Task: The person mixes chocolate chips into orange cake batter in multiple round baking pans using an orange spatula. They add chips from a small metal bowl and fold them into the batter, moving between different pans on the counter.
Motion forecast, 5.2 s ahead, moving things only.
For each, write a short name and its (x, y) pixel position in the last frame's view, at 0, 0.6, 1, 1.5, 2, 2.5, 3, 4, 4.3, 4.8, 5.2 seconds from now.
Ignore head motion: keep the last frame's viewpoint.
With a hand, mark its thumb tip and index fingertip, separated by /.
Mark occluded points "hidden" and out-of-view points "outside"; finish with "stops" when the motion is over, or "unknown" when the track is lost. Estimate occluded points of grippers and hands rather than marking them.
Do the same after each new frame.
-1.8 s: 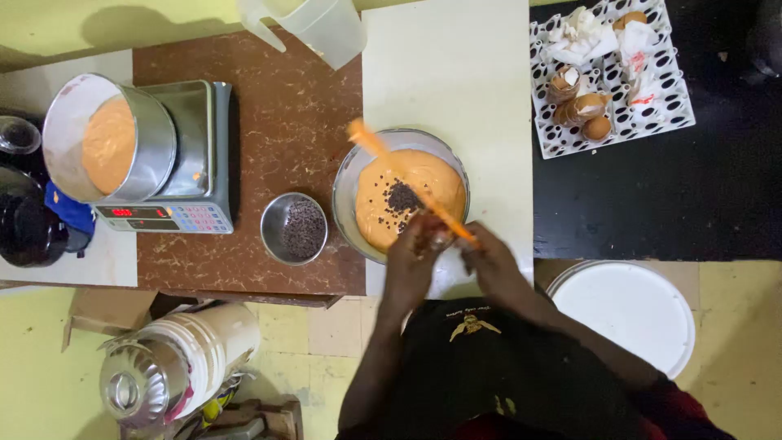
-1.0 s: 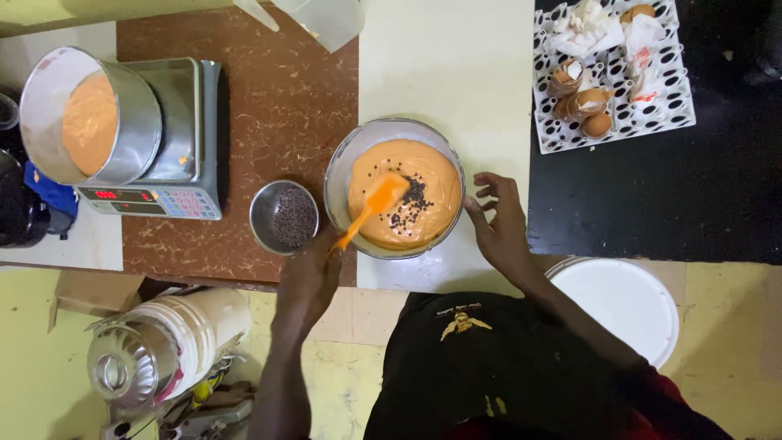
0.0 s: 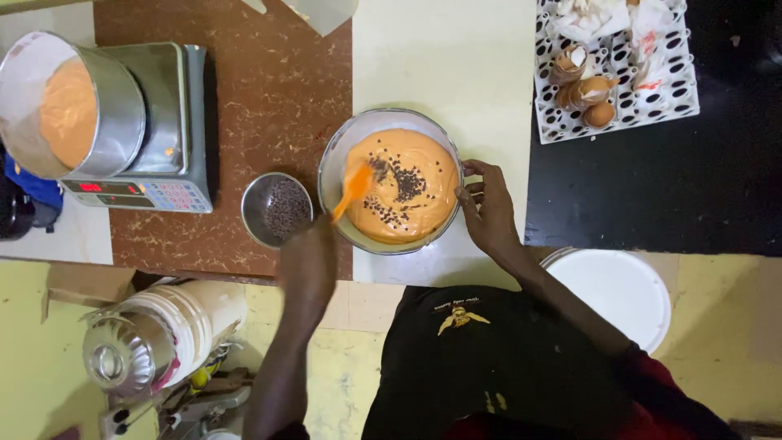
orange spatula: (340, 210) (350, 234) (364, 193) (377, 207) (332, 228) (333, 214) (361, 237) (372, 211) (356, 242) (354, 244) (321, 206)
left hand: (327, 237)/(335, 228) (334, 255)/(341, 248) (349, 218)/(355, 211) (367, 227)/(368, 233) (316, 247)/(324, 244) (315, 231)/(322, 224) (343, 249)/(357, 247) (351, 233)/(363, 226) (340, 259)/(349, 258) (334, 260)/(344, 251) (303, 232)/(310, 225)

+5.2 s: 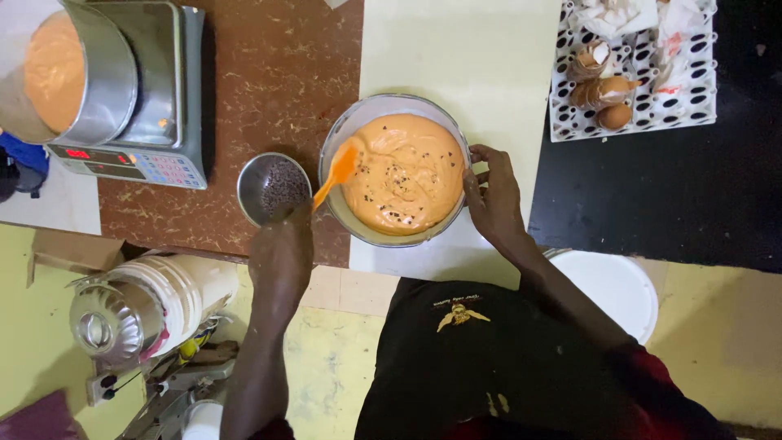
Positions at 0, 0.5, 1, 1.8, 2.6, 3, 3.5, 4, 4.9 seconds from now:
orange spatula: (323, 193) (331, 236) (354, 217) (339, 175) (367, 232) (366, 176) (363, 237) (327, 158) (325, 189)
left hand: (302, 219)/(309, 212) (308, 261)/(316, 249) (327, 218)/(330, 213) (347, 173)/(349, 167) (368, 245)/(370, 230) (371, 178)/(371, 180) (373, 238)/(369, 233) (323, 159)/(316, 157) (331, 203)/(329, 182)

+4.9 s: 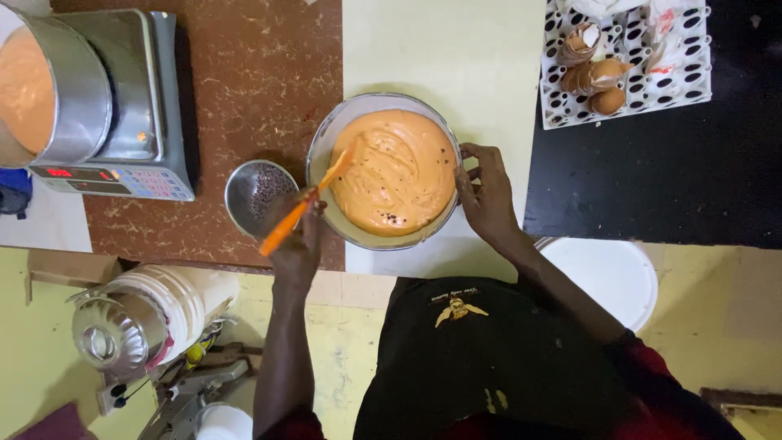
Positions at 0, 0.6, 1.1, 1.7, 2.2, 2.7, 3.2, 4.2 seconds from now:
orange spatula: (313, 196) (384, 232) (298, 190) (294, 175) (371, 236) (428, 218) (351, 191) (394, 245)
left hand: (320, 209)/(316, 188) (398, 240)/(391, 229) (300, 186)/(302, 186) (296, 175)/(293, 172) (378, 235)/(371, 228) (431, 232)/(434, 215) (356, 192)/(352, 192) (400, 258)/(404, 244)

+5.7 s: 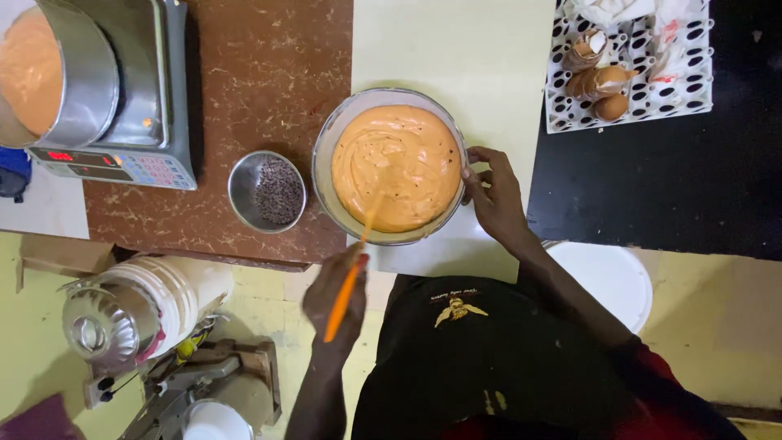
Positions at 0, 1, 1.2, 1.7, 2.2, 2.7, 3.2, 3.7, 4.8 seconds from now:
orange spatula: (360, 247) (311, 219) (317, 194) (356, 177) (399, 179) (431, 185) (390, 158) (408, 95) (522, 174)
larger dark round pan of batter: (390, 166) (397, 144) (403, 104) (405, 89) (405, 89) (405, 89) (409, 91) (435, 21) (448, 6)
smaller silver round pan of batter: (44, 71) (44, 71) (44, 71) (44, 71) (44, 71) (30, 57) (39, 70) (11, 127) (396, 184)
left hand: (362, 261)/(361, 250) (284, 252)/(286, 239) (292, 228)/(291, 214) (349, 207)/(341, 186) (414, 227)/(411, 207) (6, 108)/(79, 115) (79, 122)/(83, 118) (86, 210)/(95, 203) (371, 238)/(372, 241)
right hand: (468, 167)/(470, 152) (472, 153)/(469, 171) (474, 119)/(471, 138) (457, 174)/(452, 193) (401, 187)/(388, 191) (432, 200)/(422, 199) (388, 175)/(375, 178) (406, 106)/(397, 111) (530, 196)/(515, 204)

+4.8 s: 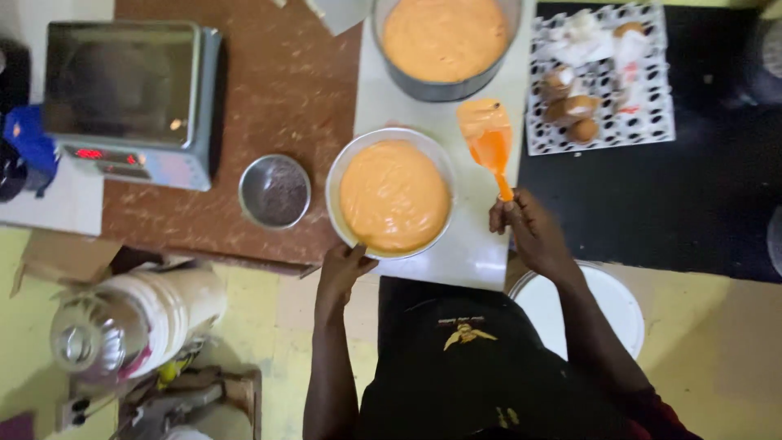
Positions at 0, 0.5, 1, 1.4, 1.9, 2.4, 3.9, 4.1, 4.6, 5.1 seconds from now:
orange spatula: (502, 183) (480, 191) (469, 184) (476, 179) (475, 182) (486, 187) (469, 185) (469, 187) (450, 183) (385, 182)
left hand: (367, 244)/(367, 248) (311, 203)/(298, 188) (303, 191)/(306, 205) (273, 179)/(283, 194) (364, 185)/(369, 194) (386, 191)/(392, 183) (278, 168)/(290, 190) (302, 160)/(312, 178) (378, 195)/(393, 173) (366, 238)/(368, 221)
right hand: (509, 202)/(496, 211) (479, 213)/(466, 219) (468, 206)/(456, 212) (475, 201)/(461, 210) (476, 206)/(461, 214) (485, 210)/(469, 215) (469, 210)/(456, 218) (469, 212)/(455, 219) (454, 206)/(439, 211) (375, 209)/(369, 210)

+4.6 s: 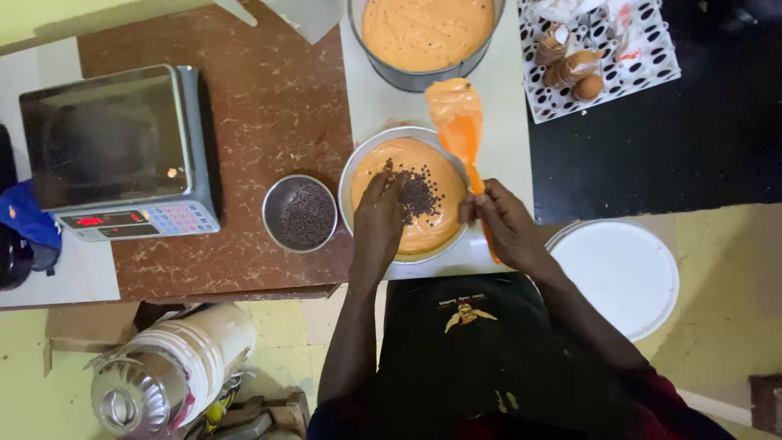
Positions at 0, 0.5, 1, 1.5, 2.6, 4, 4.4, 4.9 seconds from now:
orange spatula: (472, 171) (403, 185) (373, 232) (353, 244) (370, 238) (378, 247) (384, 262) (400, 274)
left hand: (397, 200)/(407, 173) (396, 247)/(394, 229) (368, 260)/(362, 251) (345, 285)/(343, 260) (364, 277)/(365, 247) (371, 297)/(372, 271) (372, 307)/(376, 283) (390, 287)/(387, 287)
right hand: (481, 194)/(465, 202) (399, 215)/(392, 217) (466, 183)/(467, 156) (469, 176)/(464, 157) stops

